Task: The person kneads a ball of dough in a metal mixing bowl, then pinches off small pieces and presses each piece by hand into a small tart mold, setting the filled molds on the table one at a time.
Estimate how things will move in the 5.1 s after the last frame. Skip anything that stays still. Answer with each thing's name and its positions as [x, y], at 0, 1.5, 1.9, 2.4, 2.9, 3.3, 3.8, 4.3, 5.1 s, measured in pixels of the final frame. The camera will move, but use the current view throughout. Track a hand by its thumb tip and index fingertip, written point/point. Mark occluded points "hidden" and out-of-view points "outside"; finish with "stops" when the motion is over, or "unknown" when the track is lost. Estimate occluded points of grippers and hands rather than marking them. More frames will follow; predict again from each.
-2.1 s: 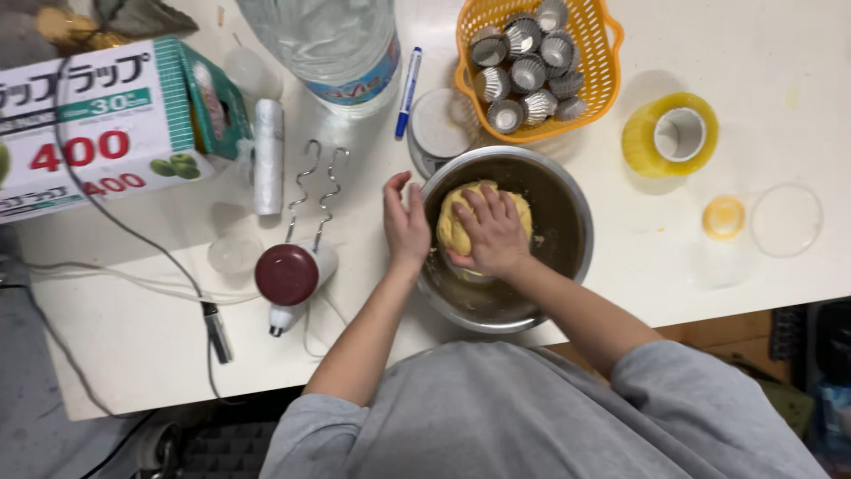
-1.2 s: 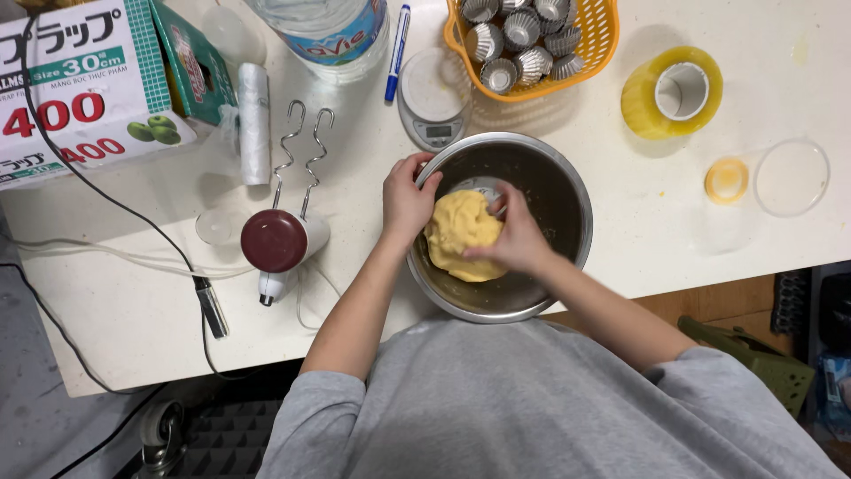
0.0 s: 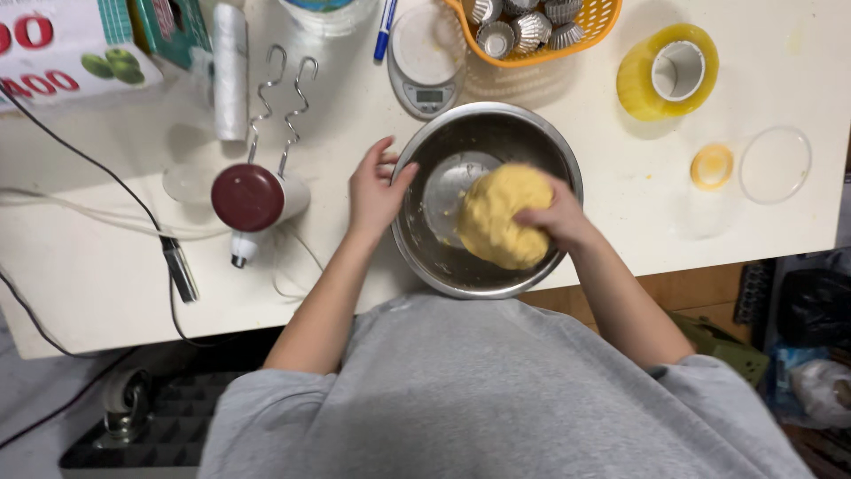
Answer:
large yellow dough ball: [505, 216] [494, 165] [472, 183] [449, 224] [491, 179] [481, 212] [481, 215] [477, 212] [478, 233]
left hand: [416, 168]/[396, 145] [364, 176]/[394, 186] [384, 179]/[404, 205] [386, 176]/[406, 198] [381, 174]/[407, 191] [383, 179]/[406, 189] [386, 175]/[409, 189] [387, 169]/[408, 186] [397, 176]/[417, 192]
right hand: [515, 221]/[506, 178] [511, 159]/[490, 147] [473, 183]/[459, 164] [460, 196]/[433, 200] [485, 196]/[494, 136] [480, 266]/[457, 206] [451, 250]/[431, 200] [456, 249]/[430, 192] [480, 224]/[480, 171]

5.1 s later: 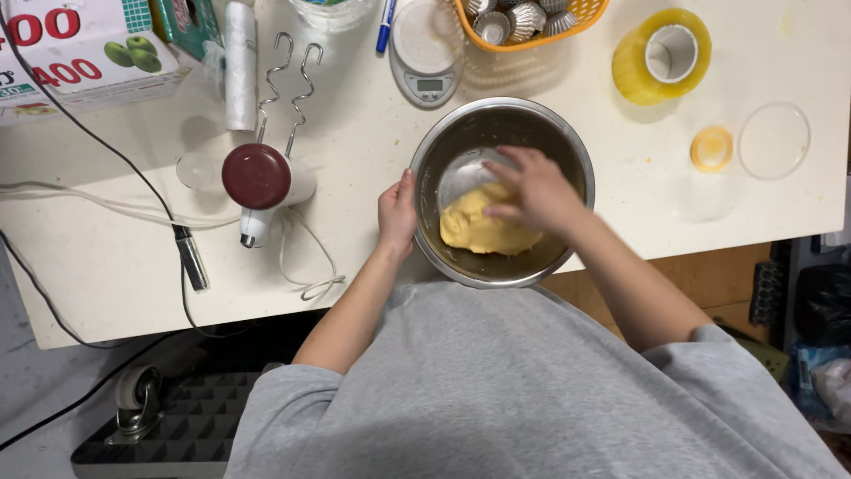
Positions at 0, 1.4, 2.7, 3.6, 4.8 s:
small yellow dough piece: hidden [518, 176] [514, 154] [485, 177] [498, 220]
left hand: [407, 170]/[427, 187] [492, 183]/[501, 151] [453, 178]/[476, 157] [455, 144]/[485, 161] [464, 155]/[498, 124]
right hand: [488, 215]/[487, 162] [541, 152]/[516, 148] [490, 152]/[493, 151] [555, 167]/[540, 104] [517, 187]/[495, 121]

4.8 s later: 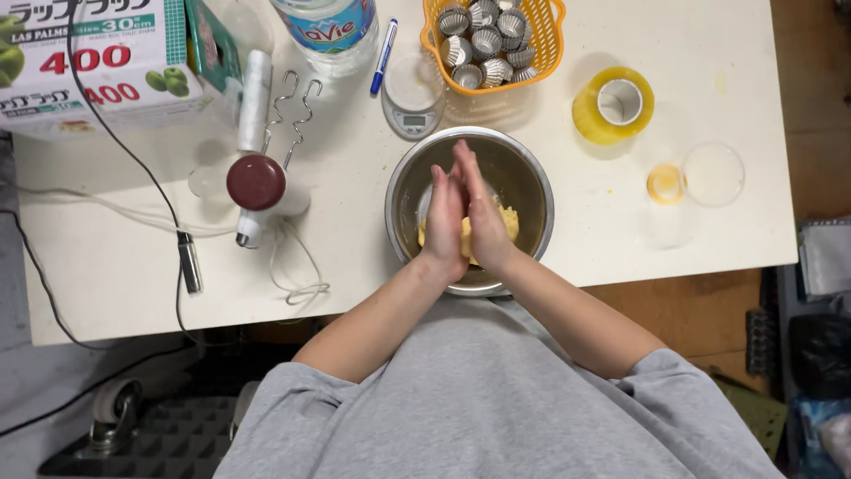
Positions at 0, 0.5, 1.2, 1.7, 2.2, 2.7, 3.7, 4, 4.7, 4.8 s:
small yellow dough piece: [465, 232] [451, 221] [472, 235] [524, 223] [538, 184] [551, 186] [456, 214] [450, 215] [466, 210] [462, 211]
small fluted metal tart mold: hidden hidden hidden hidden [437, 36] [426, 56] [455, 220] [449, 221] [465, 216] [461, 216]
left hand: [435, 172]/[469, 153] [432, 188]/[453, 131] [444, 200]/[476, 136] [540, 196]/[551, 148] [441, 67]/[432, 53] [413, 48]/[412, 49] [448, 226]/[445, 204] [439, 218]/[440, 206] [455, 208]/[455, 207] [454, 216]/[449, 197]
right hand: [477, 197]/[461, 145] [447, 215]/[466, 130] [486, 228]/[467, 216] [528, 220]/[487, 210] [545, 179]/[528, 175] [556, 179]/[542, 175] [456, 217]/[459, 198] [449, 216]/[445, 223] [468, 209]/[457, 213] [463, 210]/[455, 218]

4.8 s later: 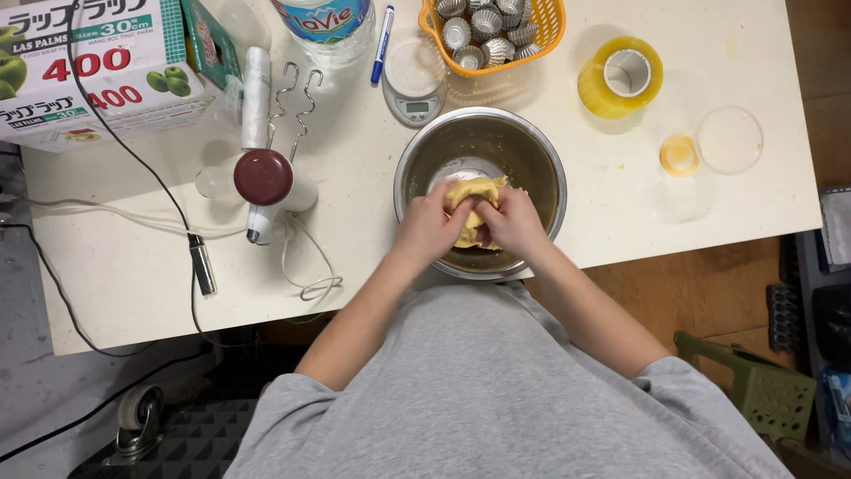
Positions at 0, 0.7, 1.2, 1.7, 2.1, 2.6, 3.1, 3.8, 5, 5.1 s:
small yellow dough piece: [472, 198] [494, 198] [499, 203] [494, 206] [494, 204] [504, 199] [496, 197] stops
small fluted metal tart mold: [472, 204] [494, 203] [498, 205] [495, 208] [493, 207] [504, 200] stops
left hand: [465, 204]/[458, 185] [489, 196]/[482, 185] [466, 185]/[481, 188] [480, 190]/[478, 189] [468, 206]/[472, 188] [477, 190]/[475, 192] [499, 186]/[490, 182] [493, 196]/[489, 178] [494, 202]/[493, 181] [493, 204]/[489, 182]
right hand: [474, 198]/[465, 207] [500, 197]/[490, 202] [500, 189]/[489, 187] [491, 202]/[480, 197] [497, 206]/[493, 192] [504, 197]/[502, 183] [499, 194]/[491, 194] [502, 190]/[490, 186] [503, 193]/[492, 191] [499, 195]/[488, 197]

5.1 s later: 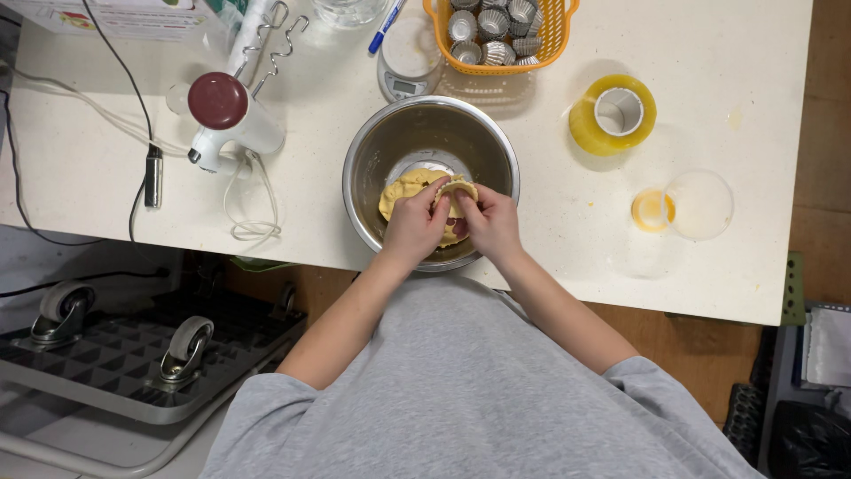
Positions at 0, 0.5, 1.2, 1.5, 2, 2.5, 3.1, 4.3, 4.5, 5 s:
small yellow dough piece: [456, 196] [443, 203] [433, 198] [425, 196] [427, 193] [430, 192] [447, 191] [469, 208] [472, 205] [460, 204]
small fluted metal tart mold: [456, 197] [443, 204] [433, 200] [425, 197] [427, 194] [430, 193] [446, 193] [469, 209] [472, 205] [460, 205]
left hand: [448, 198]/[451, 176] [439, 205]/[439, 181] [422, 197]/[429, 177] [413, 193]/[422, 171] [418, 195]/[424, 171] [425, 183]/[434, 172] [442, 190]/[444, 167] [455, 177]/[454, 188] [444, 186]/[445, 202] [454, 181]/[444, 202]
right hand: [459, 192]/[450, 193] [450, 203]/[438, 196] [437, 198]/[427, 189] [430, 193]/[422, 186] [433, 197]/[425, 192] [437, 200]/[430, 184] [458, 196]/[458, 178] [466, 197]/[457, 194] [469, 196]/[459, 186] [456, 200]/[449, 197]

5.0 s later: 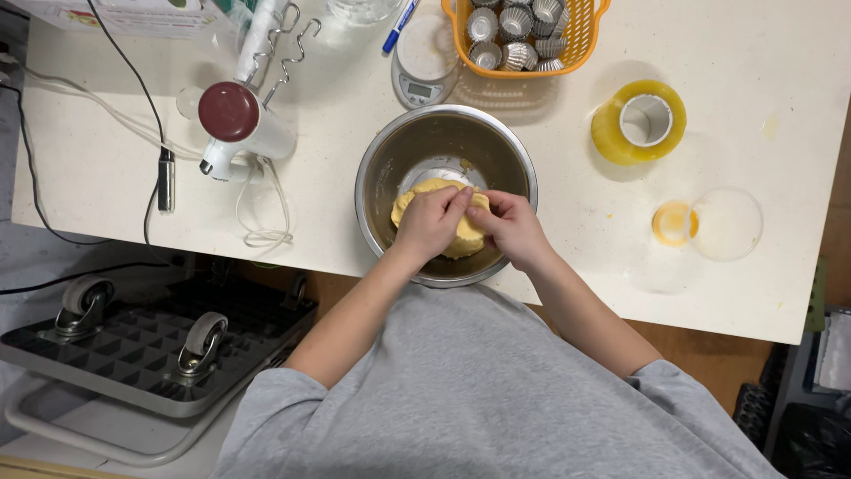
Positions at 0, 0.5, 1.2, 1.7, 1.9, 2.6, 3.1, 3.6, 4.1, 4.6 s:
left hand: [469, 192]/[458, 212] [460, 192]/[463, 204] [465, 201]/[464, 207] [468, 196]/[457, 209] [472, 199]/[464, 211] [464, 196]/[458, 213] [447, 187]/[473, 187] [456, 187]/[488, 193] [467, 194]/[490, 185] [461, 194]/[479, 181]
right hand: [471, 210]/[463, 206] [482, 212]/[483, 198] [483, 215]/[482, 204] [485, 210]/[487, 204] [479, 210]/[478, 205] [482, 204]/[479, 198] [476, 206]/[475, 194] [472, 217]/[472, 204] [475, 216]/[474, 204] [470, 220]/[467, 207]

